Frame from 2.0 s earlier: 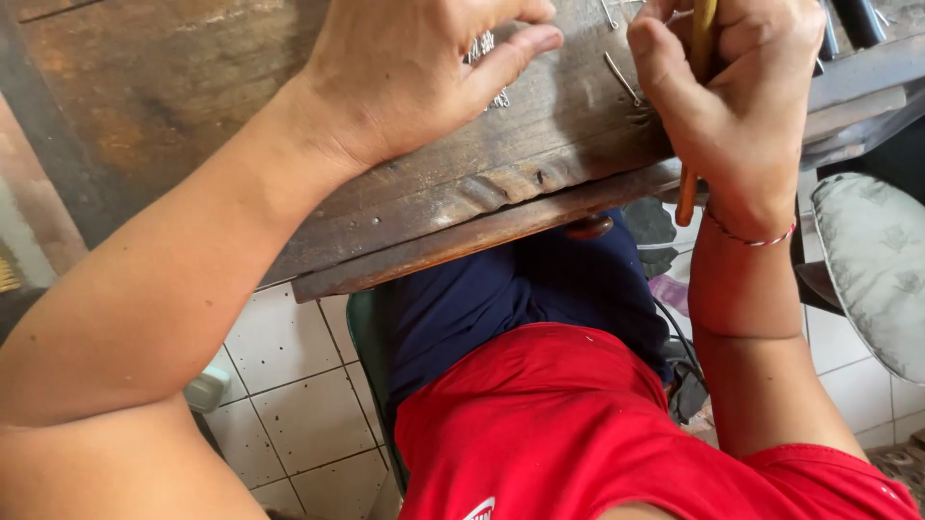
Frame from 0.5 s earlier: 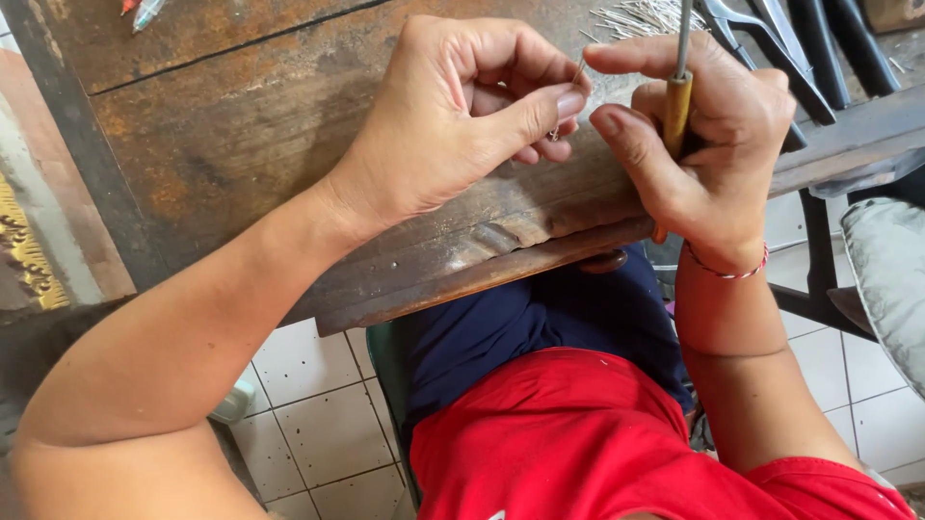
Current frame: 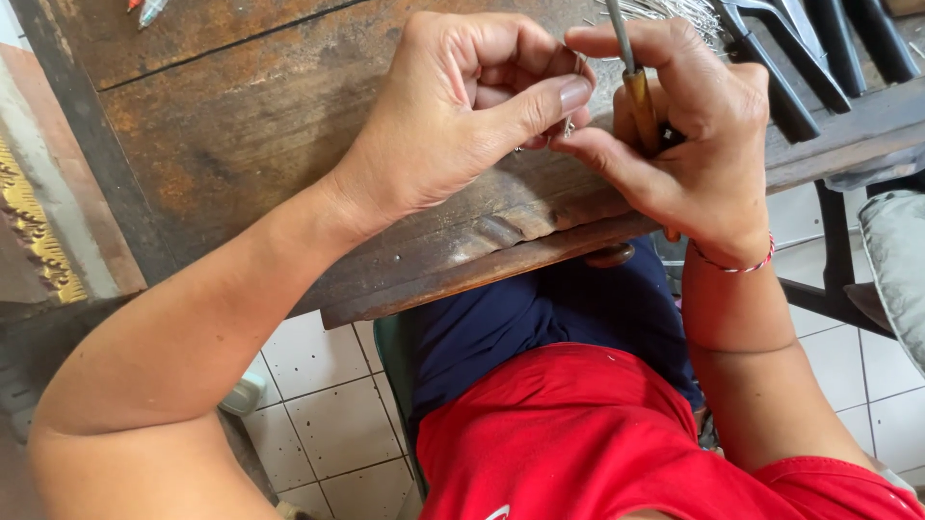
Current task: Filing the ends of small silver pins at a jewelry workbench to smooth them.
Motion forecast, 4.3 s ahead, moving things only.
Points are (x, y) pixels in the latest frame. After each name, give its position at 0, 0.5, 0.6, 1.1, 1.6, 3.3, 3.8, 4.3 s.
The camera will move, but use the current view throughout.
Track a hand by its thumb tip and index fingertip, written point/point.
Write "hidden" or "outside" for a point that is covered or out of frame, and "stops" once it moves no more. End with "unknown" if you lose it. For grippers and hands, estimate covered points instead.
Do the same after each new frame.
needle file with wooden handle: (634, 78) (665, 67) (662, 70) (674, 58) (659, 53) (683, 169) (539, 276) (508, 260)
small bunch of silver pins: (574, 95) (576, 83) (578, 77) (586, 97) (574, 68) (474, 296) (472, 251) (474, 252)
left hand: (592, 90)/(583, 100) (586, 84)/(583, 90) (590, 82)/(583, 82) (589, 108)/(581, 113) (581, 75)/(573, 87) (471, 327)/(480, 316) (473, 275)/(483, 267) (475, 277)/(485, 272)
right hand: (547, 136)/(584, 45) (556, 115)/(598, 49) (559, 120)/(596, 52) (603, 75)/(602, 85) (602, 87)/(620, 23) (690, 108)/(677, 148) (552, 293)/(538, 266) (528, 273)/(505, 265)

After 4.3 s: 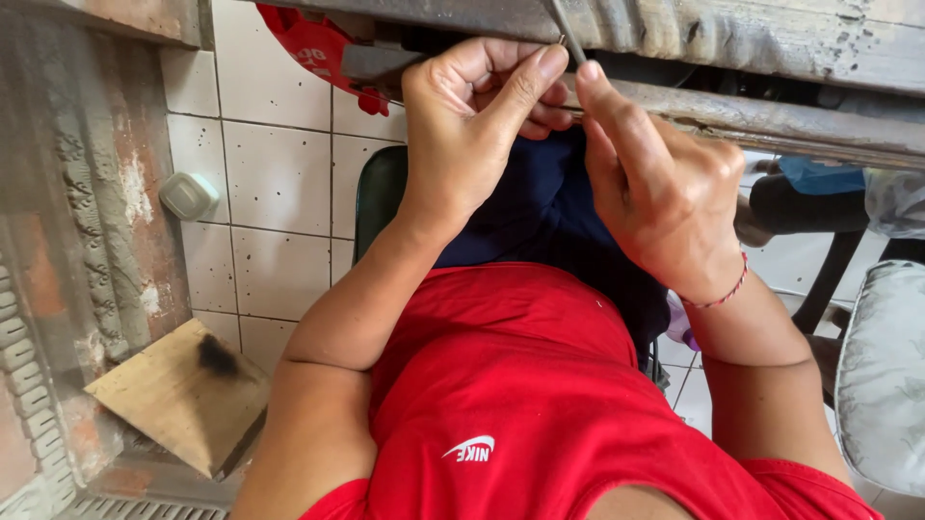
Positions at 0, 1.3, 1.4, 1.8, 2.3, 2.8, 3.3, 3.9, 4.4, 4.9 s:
needle file with wooden handle: (590, 75) (581, 65) (592, 58) (585, 65) (672, 195) (656, 72) (627, 108) (646, 93) (590, 68) (582, 79)
small bunch of silver pins: (559, 42) (560, 41) (561, 39) (563, 37) (594, 232) (583, 91) (563, 35) stops
left hand: (558, 55)/(562, 70) (554, 54)/(560, 62) (554, 51)/(559, 66) (553, 50)/(559, 61) (583, 241)/(584, 240) (572, 104)/(576, 100) (555, 48)/(560, 61) stops
right hand: (599, 109)/(588, 74) (609, 94)/(579, 53) (613, 87)/(596, 51) (597, 98)/(587, 50) (610, 234)/(599, 218) (597, 92)/(602, 84) (625, 126)/(626, 76) (643, 106)/(643, 57) (605, 97)/(585, 55) (587, 112)/(584, 66)

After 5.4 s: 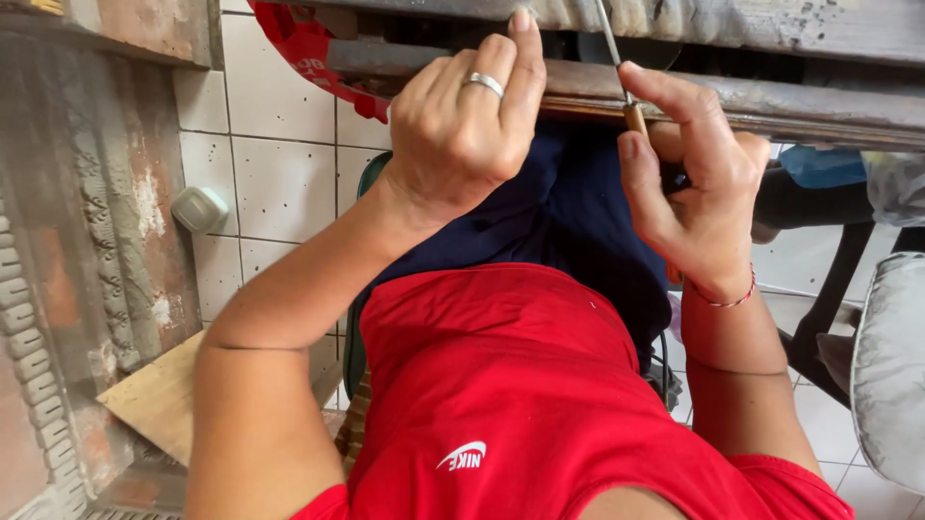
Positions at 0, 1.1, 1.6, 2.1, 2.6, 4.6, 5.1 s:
needle file with wooden handle: (632, 108) (581, 90) (603, 97) (587, 68) (583, 59) outside outside
left hand: (518, 25)/(520, 15) (527, 39)/(521, 12) (512, 26)/(517, 21) (517, 22)/(519, 31) (509, 22)/(515, 28) outside outside
right hand: (635, 125)/(632, 74) (592, 115)/(570, 64) (613, 120)/(598, 66) (594, 85)/(579, 28) (590, 84)/(578, 26) outside outside

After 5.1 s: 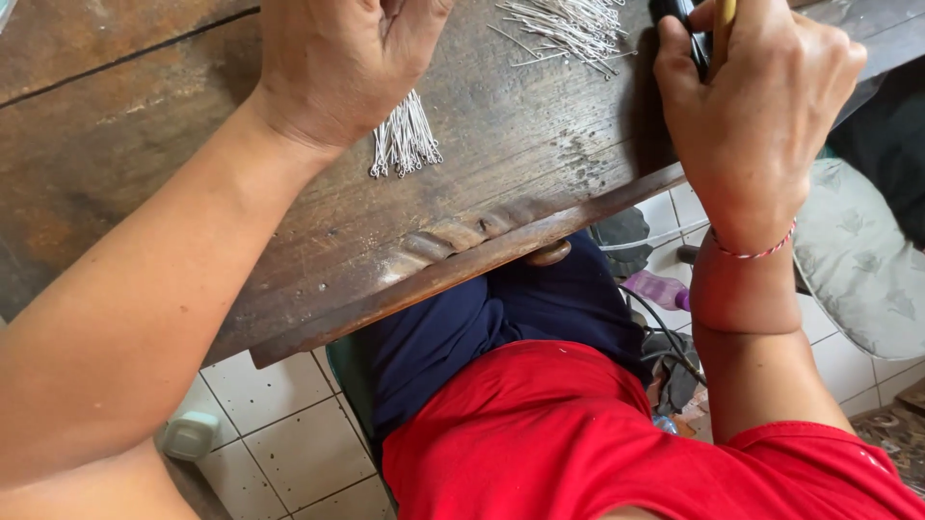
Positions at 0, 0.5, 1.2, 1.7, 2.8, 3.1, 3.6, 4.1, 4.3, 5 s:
needle file with wooden handle: (726, 12) (695, 33) (655, 61) (702, 62) (679, 121) (736, 152) (602, 302) (684, 141) (680, 160) (618, 278)
small bunch of silver pins: hidden hidden hidden hidden hidden hidden (573, 334) (527, 316) (523, 312) (551, 288)
left hand: (316, 51)/(278, 79) (318, 102)/(286, 122) (326, 120)/(302, 130) (319, 124)/(296, 128) (542, 163)/(522, 142) (621, 237)/(614, 213) (568, 342)/(568, 338) (523, 323)/(525, 301) (519, 319)/(522, 297) (553, 311)/(554, 296)
right hand: (670, 27)/(712, 36) (653, 14)/(681, 55) (624, 79)/(662, 90) (675, 85)/(700, 119) (648, 117)/(702, 156) (692, 120)/(765, 195) (570, 339)/(581, 329) (664, 130)/(714, 179) (678, 146)/(663, 145) (564, 286)/(576, 301)

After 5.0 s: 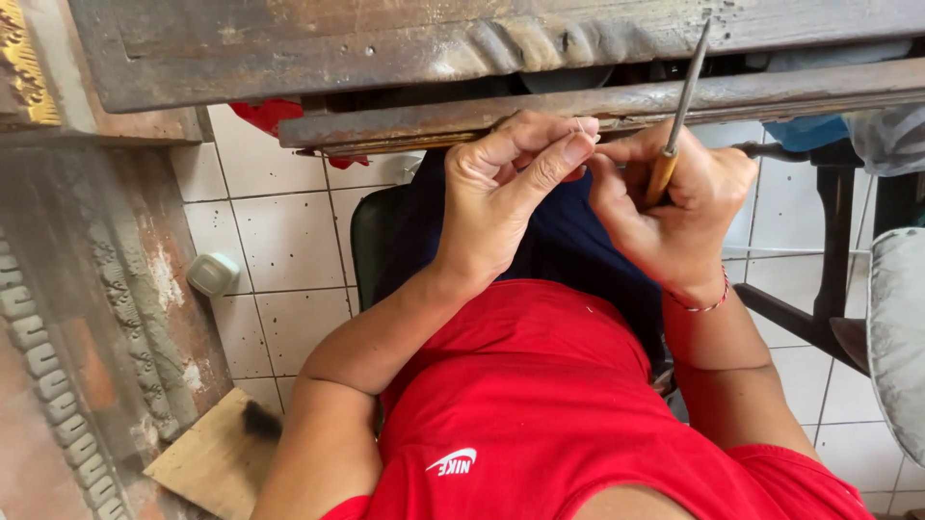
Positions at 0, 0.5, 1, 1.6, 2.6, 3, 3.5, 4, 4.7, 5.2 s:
needle file with wooden handle: (668, 155) (619, 161) (612, 171) (620, 160) (577, 180) (556, 177) (604, 119) (573, 106) (536, 163) (521, 137)
small bunch of silver pins: (588, 136) (561, 168) (559, 183) (553, 150) (540, 157) (527, 158) (533, 157) (514, 145) (483, 138) (448, 76)
left hand: (581, 149)/(588, 137) (562, 166)/(573, 160) (553, 170)/(568, 164) (545, 162)/(554, 156) (533, 167)/(534, 170) (519, 160)/(518, 173) (527, 168)/(524, 175) (501, 159)/(507, 163) (472, 147)/(479, 159) (442, 86)/(458, 97)
right hand: (602, 151)/(610, 171) (562, 198)/(562, 121) (547, 198)/(553, 136) (557, 182)/(561, 131) (571, 203)/(562, 160) (555, 205)/(550, 161) (547, 142)/(556, 149) (530, 129)/(542, 127) (535, 182)/(520, 135) (533, 157)/(521, 114)

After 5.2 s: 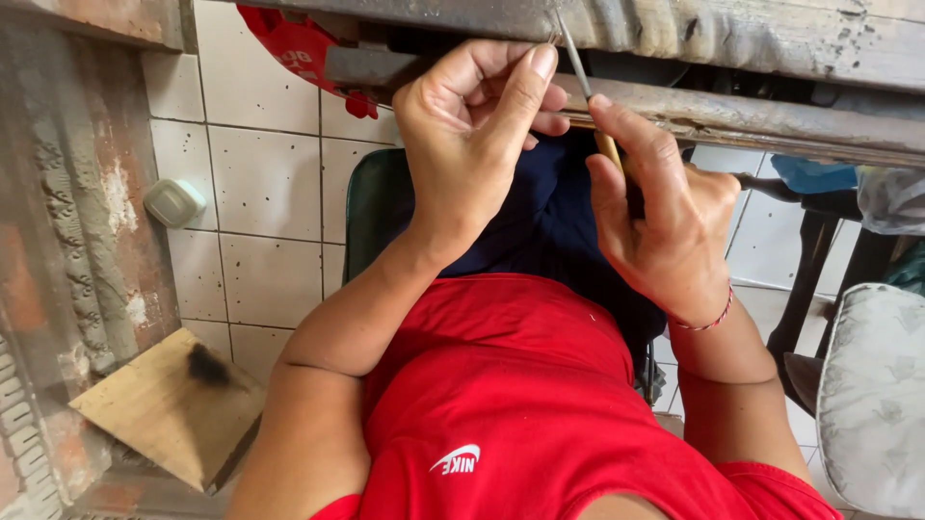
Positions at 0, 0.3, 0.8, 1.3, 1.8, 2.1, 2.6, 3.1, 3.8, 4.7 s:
needle file with wooden handle: (600, 127) (597, 135) (597, 110) (578, 63) (657, 264) (675, 314) (671, 74) (618, 125) (617, 90) (635, 120)
small bunch of silver pins: (552, 40) (551, 34) (551, 36) (550, 33) (577, 295) (593, 314) (578, 119) (553, 43) (555, 38) (590, 79)
left hand: (547, 51)/(551, 67) (546, 48)/(550, 68) (546, 47)/(552, 67) (545, 49)/(548, 66) (566, 297)/(567, 295) (577, 313)/(580, 318) (573, 127)/(570, 132) (547, 56)/(547, 75) (549, 48)/(553, 69) (582, 107)/(587, 94)
right hand: (604, 151)/(610, 102) (598, 154)/(598, 111) (599, 130)/(601, 84) (583, 95)/(574, 39) (604, 306)/(578, 274) (621, 324)/(596, 311) (596, 109)/(595, 122) (615, 148)/(622, 97) (613, 99)/(607, 45) (612, 138)/(643, 52)

